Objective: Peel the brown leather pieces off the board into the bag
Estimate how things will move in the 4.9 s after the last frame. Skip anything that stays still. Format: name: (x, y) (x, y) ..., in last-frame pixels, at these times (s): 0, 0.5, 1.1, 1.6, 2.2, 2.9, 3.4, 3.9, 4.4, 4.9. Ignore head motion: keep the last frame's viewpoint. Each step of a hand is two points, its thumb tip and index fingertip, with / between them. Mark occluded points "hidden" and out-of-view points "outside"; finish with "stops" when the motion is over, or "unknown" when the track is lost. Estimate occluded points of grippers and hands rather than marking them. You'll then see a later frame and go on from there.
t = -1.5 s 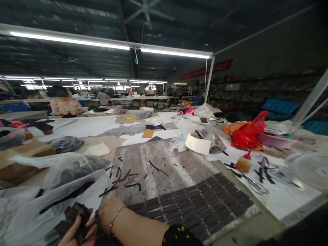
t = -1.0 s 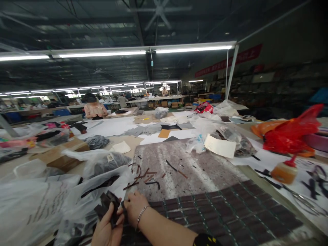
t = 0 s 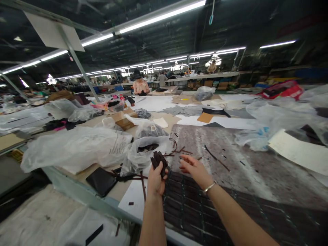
bunch of brown leather pieces: (159, 162) (161, 161) (154, 160) (154, 160) (156, 160) (164, 162) (163, 160) (165, 160) (166, 160) (172, 162)
brown leather piece: hidden hidden (173, 158) (175, 169) (175, 169) hidden hidden hidden hidden hidden
brown leather piece: hidden hidden hidden hidden hidden hidden (188, 165) (189, 173) stops
left hand: (163, 161)/(162, 160) (165, 161)/(164, 161) (160, 161)/(157, 161) (160, 161)/(157, 161) (161, 161)/(158, 161) (168, 162)/(166, 162) (168, 162)/(166, 161) (169, 162)/(168, 161) (171, 162)/(169, 162) (177, 163)/(175, 161)
right hand: (181, 161)/(179, 157) (167, 163)/(168, 165) (175, 162)/(177, 163) (178, 168)/(177, 169) (179, 169)/(178, 169) (175, 166)/(173, 163) (193, 166)/(190, 165) (195, 176)/(192, 176) (193, 177)/(192, 177) (197, 178)/(191, 178)

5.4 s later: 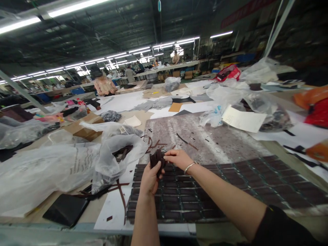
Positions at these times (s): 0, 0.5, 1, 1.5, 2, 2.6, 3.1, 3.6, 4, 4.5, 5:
bunch of brown leather pieces: (157, 159) (155, 158) (150, 158) (151, 159) (151, 160) (166, 160) (167, 159) stops
brown leather piece: hidden (174, 151) (180, 162) (179, 164) (178, 165) hidden hidden hidden hidden hidden hidden
brown leather piece: hidden hidden hidden hidden hidden hidden hidden (187, 153) (193, 162) stops
left hand: (162, 161)/(162, 159) (161, 160)/(160, 157) (157, 161)/(155, 158) (156, 160)/(155, 158) (156, 160)/(156, 158) (172, 162)/(171, 160) (175, 161)/(173, 159) (171, 160)/(169, 159) (170, 159)/(168, 159) (171, 160)/(168, 159) (174, 160)/(171, 160)
right hand: (164, 157)/(163, 157) (173, 149)/(171, 150) (177, 162)/(178, 162) (177, 162)/(178, 162) (178, 164)/(178, 166) (175, 159)/(175, 155) (180, 160)/(178, 157) (189, 158)/(189, 159) (193, 161)/(196, 166) (192, 161)/(195, 165) (191, 162)/(194, 162)

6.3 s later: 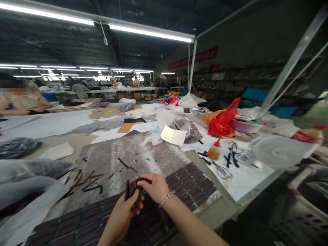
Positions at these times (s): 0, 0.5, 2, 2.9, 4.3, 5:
bunch of brown leather pieces: (133, 189) (129, 187) (112, 187) (116, 188) (139, 204) (131, 195)
brown leather piece: hidden (135, 181) (144, 184) (142, 187) hidden hidden
left hand: (140, 189)/(143, 192) (139, 187)/(139, 187) (122, 186)/(121, 186) (125, 187)/(125, 187) (122, 187)/(145, 188) (132, 187)/(134, 186)
right hand: (140, 182)/(137, 182) (136, 188)/(132, 184) (145, 181)/(144, 183) (144, 192)/(142, 194) (140, 194)/(138, 191) (158, 161)/(160, 162)

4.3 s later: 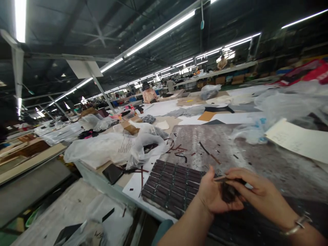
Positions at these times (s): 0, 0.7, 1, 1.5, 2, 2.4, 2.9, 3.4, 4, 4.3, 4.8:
bunch of brown leather pieces: (228, 191) (215, 178) (213, 175) (212, 176) (212, 176) (211, 175) (209, 173) (208, 171) (216, 176) (216, 173) (214, 174)
brown leather piece: hidden (262, 160) (253, 174) (248, 182) (249, 183) (247, 181) hidden hidden hidden hidden hidden
left hand: (210, 166)/(238, 182) (217, 171)/(219, 172) (213, 167)/(217, 167) (212, 167)/(216, 167) (214, 169)/(217, 167) (213, 169)/(216, 166) (209, 170)/(211, 166) (210, 167)/(207, 163) (219, 168)/(220, 169) (228, 176)/(223, 171) (217, 170)/(219, 169)
right hand: (232, 183)/(227, 179) (263, 162)/(263, 166) (259, 175)/(260, 181) (251, 178)/(252, 184) (248, 180)/(251, 184) (253, 184)/(249, 186) (248, 191)/(245, 192) (230, 181)/(228, 180) (244, 183)/(238, 182) (240, 182)/(238, 172) (279, 184)/(275, 182)

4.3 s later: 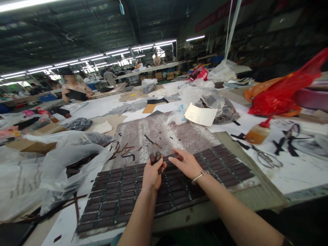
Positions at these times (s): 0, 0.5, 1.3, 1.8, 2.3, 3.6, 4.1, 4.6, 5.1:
brown leather piece: hidden (190, 150) (193, 151) (191, 152) (180, 156) hidden hidden hidden hidden
left hand: (164, 159)/(160, 156) (157, 158)/(158, 156) (158, 158)/(161, 156) (160, 159)/(160, 156) (160, 160)/(155, 158) (166, 158)/(166, 158) (166, 158)/(167, 159) (162, 159)/(164, 155) (164, 159)/(162, 156)
right hand: (171, 160)/(170, 152) (193, 149)/(191, 148) (194, 148)/(192, 149) (192, 151)/(190, 151) (184, 156)/(182, 155) (206, 145)/(204, 145) (204, 145)/(202, 146) (204, 147)/(203, 148) (201, 151)/(199, 152)

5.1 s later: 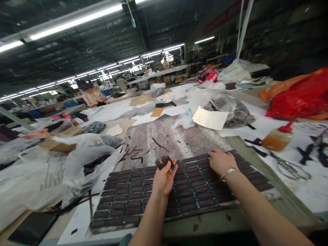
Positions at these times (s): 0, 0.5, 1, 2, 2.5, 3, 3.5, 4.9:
bunch of brown leather pieces: (164, 163) (169, 164) (168, 165) (169, 165) (155, 163) (129, 168) (93, 176) (70, 188)
brown leather piece: hidden (179, 157) (226, 147) (225, 147) hidden hidden hidden hidden
left hand: (169, 163)/(167, 160) (176, 164)/(175, 160) (171, 164)/(172, 162) (168, 163)/(172, 160) (157, 161)/(158, 156) (127, 165)/(135, 161) (97, 172)/(100, 167) (61, 185)/(81, 178)
right hand: (208, 156)/(206, 156) (183, 160)/(182, 161) (232, 144)/(226, 144) (225, 147)/(221, 147) unknown

